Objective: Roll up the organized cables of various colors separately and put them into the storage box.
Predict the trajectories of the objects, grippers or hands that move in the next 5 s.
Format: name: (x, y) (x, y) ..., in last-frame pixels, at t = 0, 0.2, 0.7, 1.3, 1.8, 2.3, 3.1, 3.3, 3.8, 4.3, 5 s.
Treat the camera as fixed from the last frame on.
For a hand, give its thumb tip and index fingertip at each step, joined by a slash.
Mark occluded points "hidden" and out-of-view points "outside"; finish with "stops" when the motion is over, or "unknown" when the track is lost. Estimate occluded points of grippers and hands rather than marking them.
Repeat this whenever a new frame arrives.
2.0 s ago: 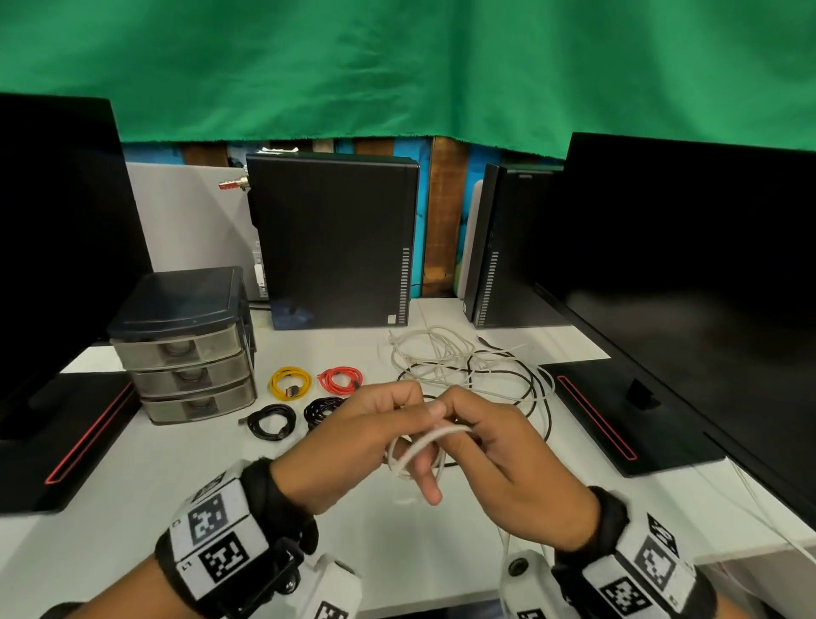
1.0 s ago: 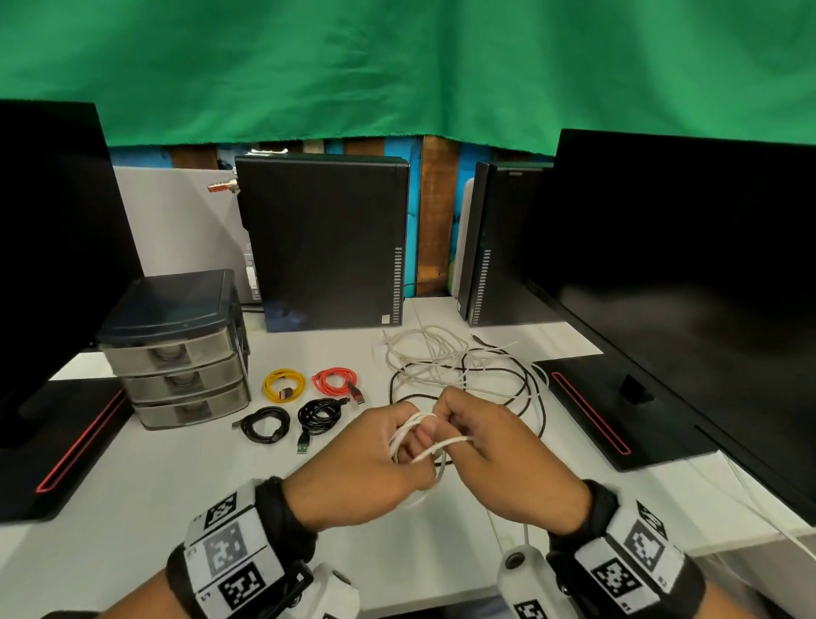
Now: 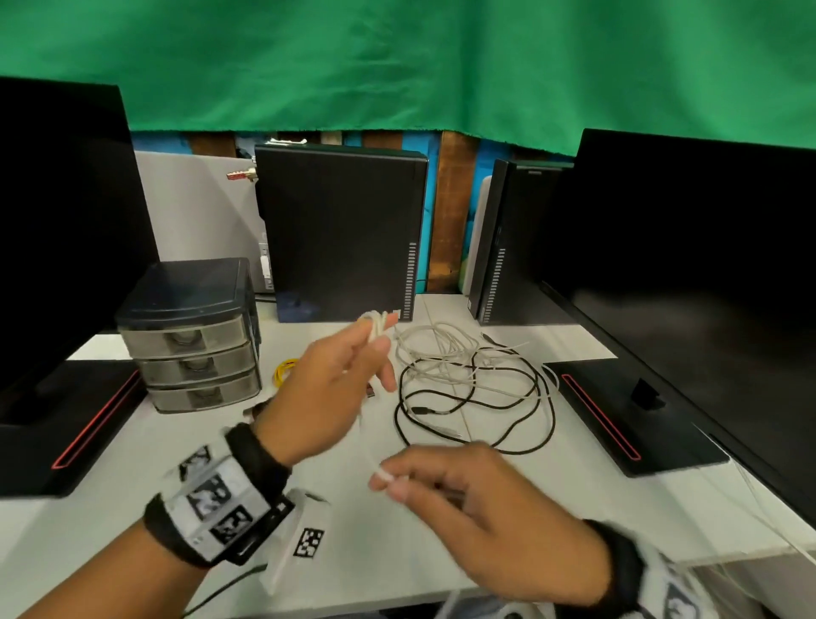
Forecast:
white USB cable: (375, 345) (438, 382) (386, 339) (415, 366) (408, 403) (431, 425) (443, 398) (445, 405) (443, 401) (428, 423) (401, 390)
left hand: (383, 329)/(395, 375) (431, 373)/(437, 413) (399, 337)/(416, 354) (413, 348)/(460, 341) (403, 348)/(411, 422) (427, 364)/(441, 410) (427, 404)/(431, 396) (438, 414)/(454, 404) (445, 409)/(447, 396) (425, 416)/(434, 390) (390, 383)/(396, 361)
right hand: (389, 480)/(365, 487) (497, 364)/(474, 375) (379, 500)/(363, 518) (424, 420)/(410, 438) (428, 429)/(407, 393) (441, 417)/(425, 391) (470, 381)/(459, 370) (468, 387)/(461, 381) (469, 385)/(454, 382) (446, 419)/(448, 418) (447, 407)/(443, 426)

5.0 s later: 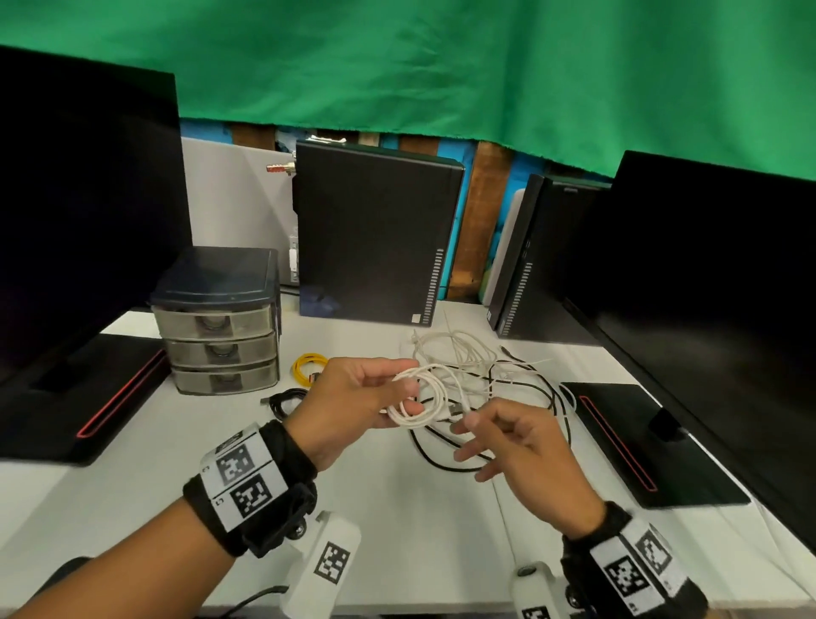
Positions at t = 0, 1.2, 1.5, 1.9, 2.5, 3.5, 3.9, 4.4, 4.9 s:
white USB cable: (423, 396) (446, 427) (433, 423) (404, 410) (329, 477) (264, 458) (264, 458) hidden hidden
light grey cable: (463, 361) (463, 361) (463, 361) (463, 361) (463, 361) (463, 361) (490, 391) (484, 365) (473, 328)
left hand: (414, 388)/(421, 366) (450, 387)/(461, 376) (453, 392)/(461, 388) (430, 370)/(426, 381) (280, 241)/(291, 241) (460, 427)/(471, 437) (474, 410)/(474, 413) (451, 314)/(447, 317) (426, 330)/(444, 324)
right hand: (469, 417)/(463, 436) (469, 414)/(457, 420) (447, 426)/(437, 450) (426, 399)/(411, 399) (344, 470)/(341, 479) (534, 429)/(529, 440) (522, 426)/(518, 425) (512, 391)/(512, 399) (512, 261)/(501, 260)

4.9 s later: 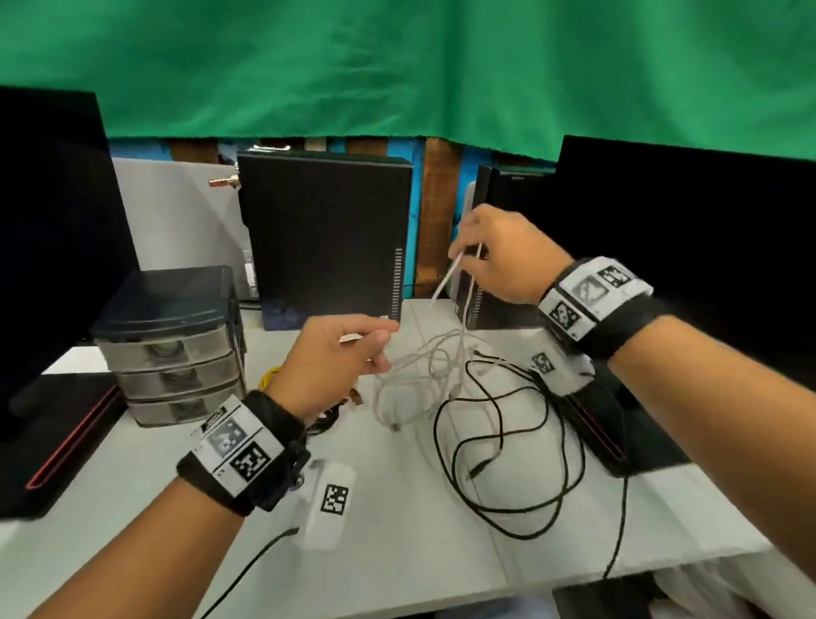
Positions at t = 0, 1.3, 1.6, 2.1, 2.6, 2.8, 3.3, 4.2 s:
light grey cable: (431, 325) (352, 336) (401, 390) (381, 415) (383, 362) (399, 402) (385, 354) (341, 308)
left hand: (383, 332)/(400, 325) (379, 352)/(367, 387) (399, 352)/(398, 393) (373, 342)/(392, 365) (371, 325)/(415, 333) (400, 363)/(422, 399) (379, 323)/(416, 338) (326, 282)/(373, 286)
right hand: (462, 255)/(452, 256) (405, 312)/(396, 309) (408, 370)/(389, 367) (401, 450)/(399, 469) (408, 443)/(379, 448) (407, 460)/(390, 467) (418, 418)/(391, 411) (380, 474)/(355, 475)

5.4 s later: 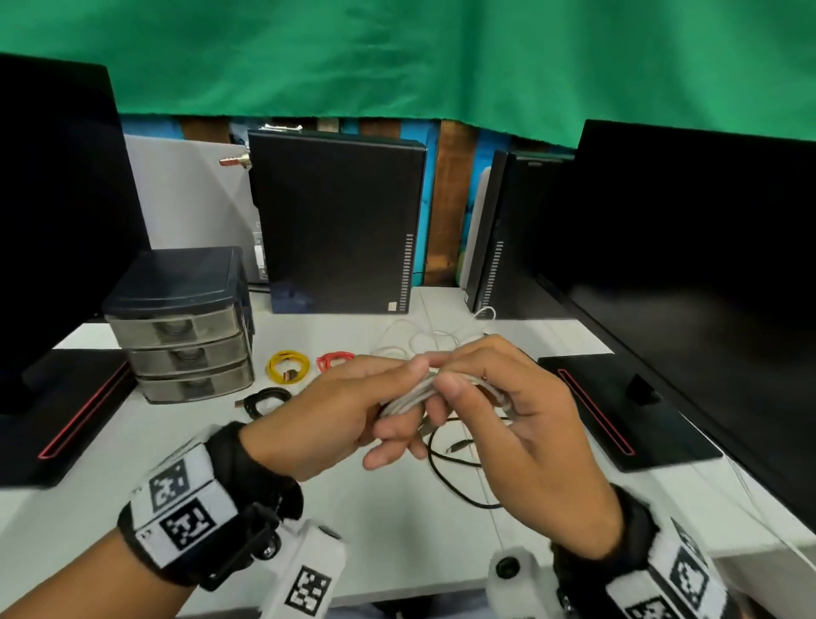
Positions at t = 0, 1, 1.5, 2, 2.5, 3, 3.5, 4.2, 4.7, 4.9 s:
light grey cable: (414, 396) (412, 416) (397, 399) (395, 401) (377, 389) (301, 467) (306, 464) (311, 466) (342, 437) (370, 414)
left hand: (423, 355)/(443, 419) (407, 311)/(410, 408) (427, 348)/(412, 372) (426, 368)/(404, 379) (388, 335)/(372, 368) (255, 261)/(258, 278) (329, 358)/(333, 367) (314, 468)/(312, 433) (353, 423)/(345, 413) (370, 381)/(383, 381)
right hand: (447, 374)/(431, 395) (456, 373)/(441, 399) (394, 422)/(393, 442) (415, 413)/(417, 373) (401, 375)/(417, 384) (329, 443)/(345, 451) (449, 391)/(451, 402) (323, 459)/(338, 470) (368, 439)/(378, 447) (394, 418)/(407, 427)

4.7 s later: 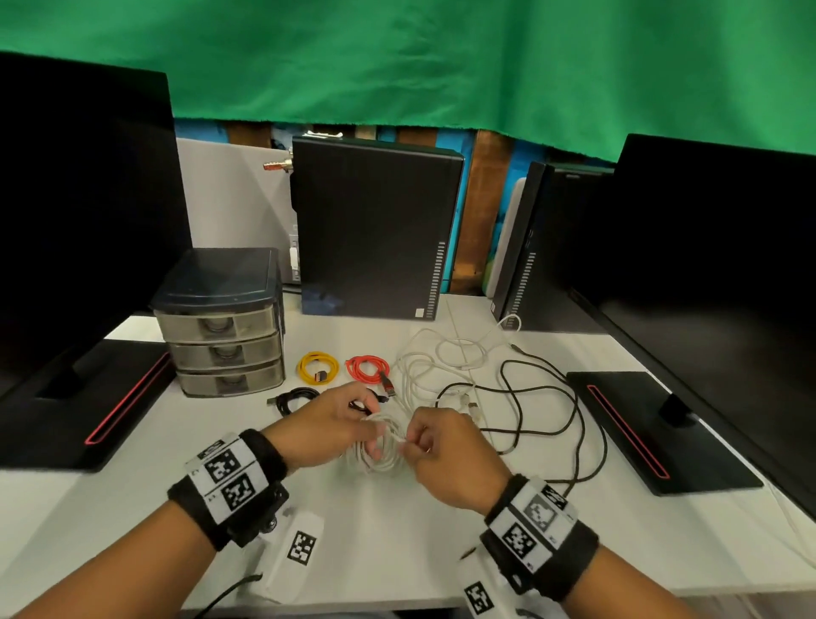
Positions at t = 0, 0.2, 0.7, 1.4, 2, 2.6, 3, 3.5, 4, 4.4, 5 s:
light grey cable: (377, 442) (409, 421) (421, 438) (455, 417) (470, 441) (456, 426) (465, 427) (458, 423) (469, 434) (467, 444) (452, 438)
left hand: (386, 428)/(378, 418) (406, 388)/(418, 389) (442, 411)/(446, 424) (438, 362)/(467, 372) (453, 389)/(489, 396) (441, 376)/(468, 388) (461, 369)/(482, 385) (464, 386)/(474, 379) (474, 409)/(487, 389) (460, 413)/(480, 396) (452, 412)/(462, 395)
right hand: (400, 445)/(410, 454) (428, 426)/(441, 436) (472, 441)/(484, 453) (477, 405)/(468, 385) (483, 408)/(470, 400) (489, 416)/(483, 419) (471, 420)/(463, 418) (481, 416)/(441, 418) (474, 414)/(464, 413) (455, 434)/(445, 422) (451, 446)/(469, 405)

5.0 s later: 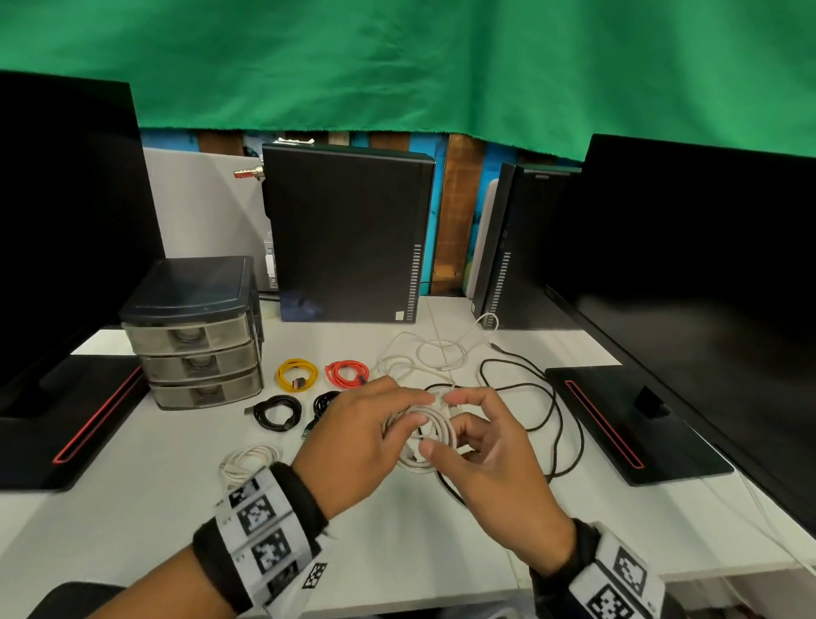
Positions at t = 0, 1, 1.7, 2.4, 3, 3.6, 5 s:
light grey cable: (422, 438) (315, 473) hidden hidden hidden (331, 446) hidden
long off-white cable: (423, 359) (423, 359) (447, 382) (502, 370) (487, 363) (489, 230) (448, 321)
left hand: (423, 412)/(434, 395) (357, 444)/(340, 433) (426, 420)/(426, 420) (494, 360)/(490, 365) (451, 380)/(443, 417) (364, 256)/(346, 322) (399, 293)/(407, 326)
right hand: (422, 446)/(439, 405) (464, 446)/(459, 449) (524, 408)/(524, 420) (486, 398)/(491, 371) (503, 355)/(495, 350) (526, 188)/(529, 210) (464, 365)/(444, 357)

